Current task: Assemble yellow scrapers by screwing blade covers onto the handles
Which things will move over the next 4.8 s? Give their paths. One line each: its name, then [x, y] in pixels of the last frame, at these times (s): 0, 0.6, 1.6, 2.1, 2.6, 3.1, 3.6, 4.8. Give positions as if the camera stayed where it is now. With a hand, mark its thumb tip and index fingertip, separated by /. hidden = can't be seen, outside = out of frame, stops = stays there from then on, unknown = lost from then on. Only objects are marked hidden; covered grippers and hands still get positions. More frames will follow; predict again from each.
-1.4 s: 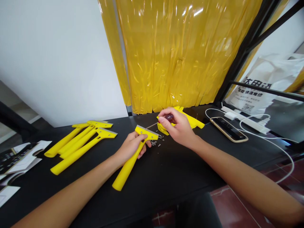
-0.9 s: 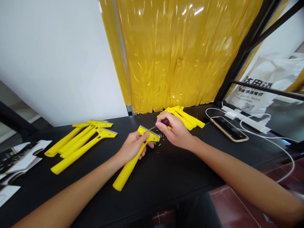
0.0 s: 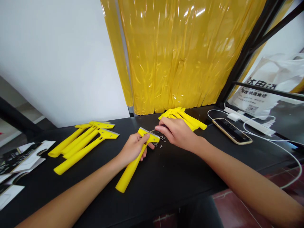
small red-handled screwdriver: [159, 129] [158, 131] [147, 127] [144, 126] [148, 128] [153, 126] [153, 125] [154, 123]
metal scraper blade: [150, 132] [151, 133] [154, 136] [155, 137] [154, 134] [154, 132] [152, 132] [158, 134]
left hand: [151, 135]/[153, 144] [152, 134]/[154, 149] [155, 141]/[154, 149] [155, 141]/[155, 147] [156, 141]/[158, 143] [152, 135]/[151, 136] [148, 133]/[150, 134] [155, 135]/[155, 139]
right hand: [157, 128]/[160, 129] [157, 133]/[159, 132] [147, 131]/[140, 127] [141, 128]/[138, 124] [151, 124]/[148, 124] [157, 117]/[156, 119] [155, 118]/[156, 122] [157, 116]/[149, 119]

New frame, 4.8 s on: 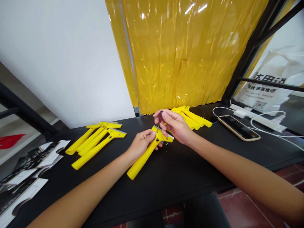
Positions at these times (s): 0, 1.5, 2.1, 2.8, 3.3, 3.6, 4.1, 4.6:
yellow scraper handle: [148, 152] [136, 145] [140, 142] stops
small red-handled screwdriver: [160, 120] [173, 113] hidden hidden hidden hidden hidden hidden
metal scraper blade: [164, 131] hidden [163, 133] [162, 135] [161, 133] [161, 132] [174, 117] [175, 124]
left hand: [160, 132]/[161, 136] [154, 132]/[154, 131] [155, 142]/[158, 140] [155, 142]/[158, 136] [154, 141]/[156, 139] [154, 140]/[156, 138] stops
right hand: [162, 114]/[155, 117] [171, 107]/[167, 110] [163, 148]/[153, 125] [162, 149]/[151, 124] [162, 148]/[152, 121] [164, 147]/[153, 120] [176, 127]/[169, 106] [178, 131]/[170, 120]

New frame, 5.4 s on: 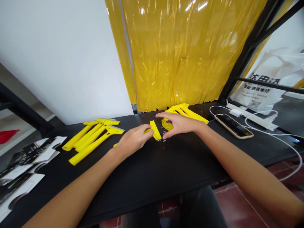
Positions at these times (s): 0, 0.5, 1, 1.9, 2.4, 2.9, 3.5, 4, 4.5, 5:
yellow scraper handle: [137, 137] [136, 138] [136, 136] [148, 132] [186, 105] [187, 113] [186, 114] hidden hidden hidden
yellow scraper handle: [95, 144] [95, 144] [95, 144] [95, 144] [95, 143] [108, 144] [128, 147] [127, 146] [132, 148] [133, 148]
small red-handled screwdriver: hidden hidden hidden [158, 131] hidden hidden [186, 99] [166, 118] [158, 117] [157, 118]
yellow blade cover: [155, 130] [162, 122] [171, 118] [168, 122] [168, 122] [168, 122] [168, 122] hidden hidden hidden
left hand: [150, 136]/[153, 134] [150, 136]/[155, 125] [147, 133]/[153, 128] [144, 119]/[140, 118] [117, 128]/[114, 127] unknown
right hand: [164, 137]/[154, 116] [165, 134]/[157, 114] [175, 126]/[168, 111] [148, 137]/[149, 137] [182, 106]/[187, 111] [181, 111]/[186, 113] [184, 98]/[183, 94] [168, 104]/[165, 109] [161, 113]/[160, 115] [160, 114]/[159, 116]

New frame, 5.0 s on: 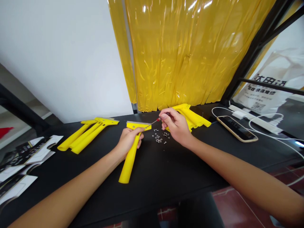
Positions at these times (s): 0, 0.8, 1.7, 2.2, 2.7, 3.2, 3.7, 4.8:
yellow scraper handle: [133, 151] [124, 147] [133, 153] [133, 155] [133, 154] [134, 159] stops
small red-handled screwdriver: [159, 119] [159, 124] [160, 125] [163, 126] [161, 128] [163, 125] [160, 124] [162, 122]
left hand: [145, 128]/[143, 134] [138, 126]/[134, 135] [145, 128]/[147, 138] [149, 127]/[150, 141] [149, 127]/[150, 141] [154, 131]/[155, 146] [152, 130]/[156, 140] [154, 132]/[156, 143]
right hand: [162, 116]/[161, 118] [157, 121]/[164, 132] [157, 125]/[155, 121] [161, 122]/[156, 118] [161, 127]/[153, 117] [162, 129]/[153, 121] [158, 124]/[160, 117] [159, 119]/[158, 121]

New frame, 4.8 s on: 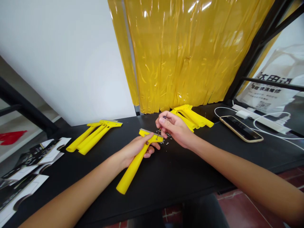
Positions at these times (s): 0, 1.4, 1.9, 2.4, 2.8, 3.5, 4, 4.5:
yellow scraper handle: [138, 160] [144, 160] [144, 160] [143, 160] [144, 160] [143, 161] [143, 164] [143, 164]
small red-handled screwdriver: [163, 123] [162, 129] [161, 129] [161, 129] [161, 129] [161, 129] [164, 137] [163, 136]
left hand: [156, 133]/[159, 144] [161, 141]/[163, 147] [161, 141]/[163, 147] [161, 142]/[164, 147] [161, 142]/[164, 146] [162, 143]/[165, 146] [164, 152]/[167, 155] [165, 151]/[167, 156]
right hand: [160, 120]/[159, 121] [165, 119]/[161, 127] [164, 120]/[160, 129] [164, 122]/[160, 130] [164, 122]/[160, 130] [159, 130]/[159, 129] [165, 140]/[161, 147] [165, 137]/[161, 137]

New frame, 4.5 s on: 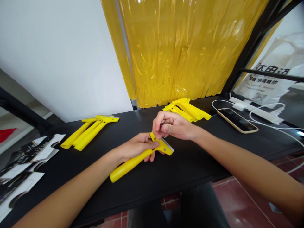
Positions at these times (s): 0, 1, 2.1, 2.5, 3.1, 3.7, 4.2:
small red-handled screwdriver: [161, 129] [158, 126] [161, 120] [162, 121] [161, 122] [159, 119] [161, 121]
left hand: [163, 144]/[165, 149] [167, 145]/[168, 151] [162, 138]/[164, 134] [162, 138]/[163, 134] [159, 136]/[160, 131] [158, 134]/[159, 132] [160, 136]/[160, 136]
right hand: [162, 129]/[158, 130] [159, 116]/[159, 130] [163, 109]/[157, 119] [165, 107]/[161, 121] [165, 107]/[159, 121] [163, 107]/[160, 123] [162, 109]/[162, 126]

